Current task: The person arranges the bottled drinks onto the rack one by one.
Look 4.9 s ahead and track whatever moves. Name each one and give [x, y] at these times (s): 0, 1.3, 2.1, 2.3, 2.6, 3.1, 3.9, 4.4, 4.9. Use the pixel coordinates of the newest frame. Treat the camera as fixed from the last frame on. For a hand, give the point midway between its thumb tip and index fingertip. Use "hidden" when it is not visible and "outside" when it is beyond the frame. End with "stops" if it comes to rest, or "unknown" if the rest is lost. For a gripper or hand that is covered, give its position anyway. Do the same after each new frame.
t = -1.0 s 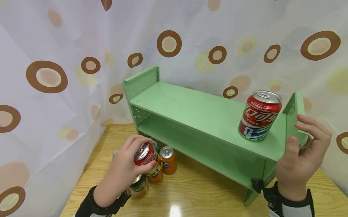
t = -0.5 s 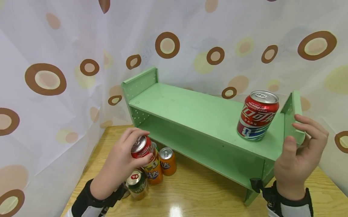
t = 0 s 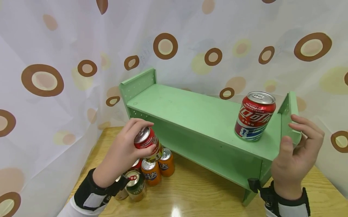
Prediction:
red Coca-Cola can with yellow pattern: [148, 145] [158, 117] [161, 108] [163, 107] [164, 107] [165, 104] [168, 103] [170, 102] [172, 101]
left hand: [159, 134] [170, 108] [174, 99] [175, 98] [175, 97] [176, 95] [180, 92] [182, 92] [185, 91]

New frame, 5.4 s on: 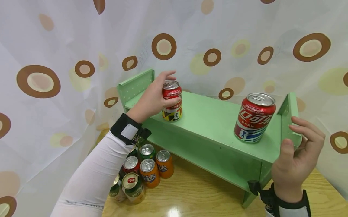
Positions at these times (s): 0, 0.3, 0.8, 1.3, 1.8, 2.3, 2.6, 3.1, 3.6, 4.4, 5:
left hand: [181, 87] [174, 88] [174, 99] [175, 101] [176, 100] [176, 99] stops

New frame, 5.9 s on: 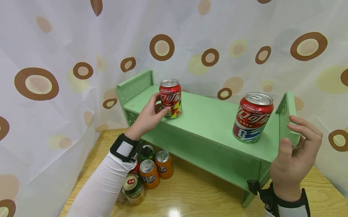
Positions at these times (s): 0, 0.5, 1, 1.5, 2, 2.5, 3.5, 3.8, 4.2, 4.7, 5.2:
red Coca-Cola can with yellow pattern: [171, 99] [171, 99] [176, 99] [180, 101] [187, 102] [194, 103] [209, 106] [213, 106] [216, 107] stops
left hand: [172, 100] [172, 100] [177, 101] [181, 102] [187, 103] [194, 104] [208, 107] [211, 108] [213, 108] stops

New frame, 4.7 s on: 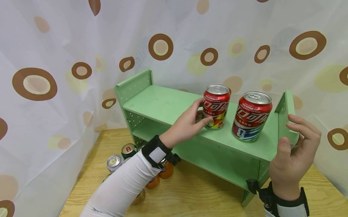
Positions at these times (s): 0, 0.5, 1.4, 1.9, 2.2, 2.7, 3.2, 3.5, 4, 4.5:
green and gold kvass can: [139, 198] [139, 198] [139, 198] [139, 198] [139, 198] [139, 198] [139, 198] [139, 198] [139, 198] [132, 187]
left hand: [214, 107] [214, 108] [207, 111] [187, 121] [170, 129] [150, 140] [134, 154] [130, 164] [135, 171] [138, 172]

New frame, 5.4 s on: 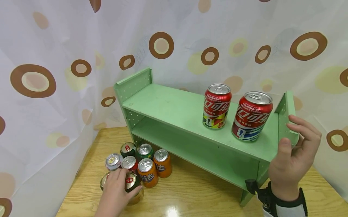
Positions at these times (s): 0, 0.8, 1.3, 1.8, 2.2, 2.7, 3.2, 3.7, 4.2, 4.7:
green and gold kvass can: [133, 187] [133, 188] [134, 189] [134, 188] [131, 187] [132, 184] [134, 172] [137, 157] [139, 137] [143, 122]
left hand: [142, 177] [142, 179] [143, 179] [142, 179] [141, 178] [140, 175] [139, 161] [140, 144] [145, 129] [148, 115]

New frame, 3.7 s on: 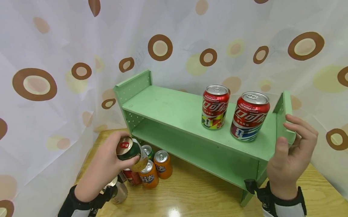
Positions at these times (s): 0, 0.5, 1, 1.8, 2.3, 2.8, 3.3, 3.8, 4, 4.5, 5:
green and gold kvass can: [132, 154] [136, 138] [140, 124] [149, 110] [152, 108] [155, 106] [160, 103] [164, 103] [166, 102] stops
left hand: [140, 145] [144, 130] [147, 116] [156, 102] [159, 98] [164, 96] [169, 93] [173, 92] [175, 91] [176, 88] [171, 93]

